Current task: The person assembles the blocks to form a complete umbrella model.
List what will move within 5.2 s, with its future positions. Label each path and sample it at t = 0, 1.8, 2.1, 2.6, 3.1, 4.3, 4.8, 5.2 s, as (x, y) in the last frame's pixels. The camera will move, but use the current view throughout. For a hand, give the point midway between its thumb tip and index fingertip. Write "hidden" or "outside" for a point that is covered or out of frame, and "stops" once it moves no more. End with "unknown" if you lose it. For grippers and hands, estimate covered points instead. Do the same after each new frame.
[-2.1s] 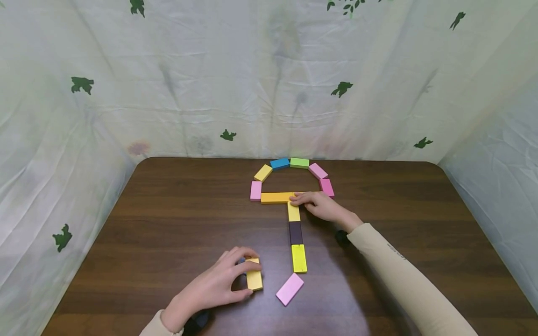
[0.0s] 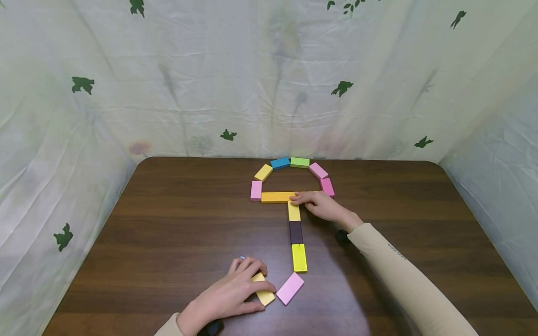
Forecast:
left hand: (263, 300) (261, 297) (262, 298) (263, 300) (262, 298) (260, 292) (245, 275) (244, 270)

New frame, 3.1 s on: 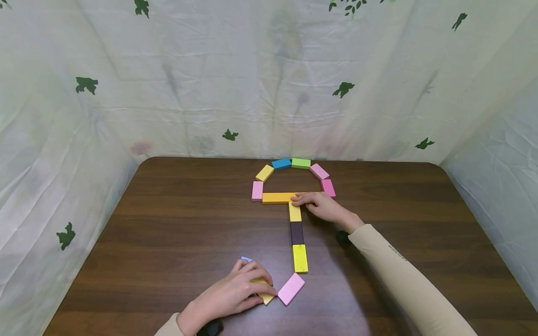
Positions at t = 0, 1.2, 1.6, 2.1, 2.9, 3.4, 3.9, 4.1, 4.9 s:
left hand: (263, 297) (260, 291) (245, 274) (244, 269) (247, 273) stops

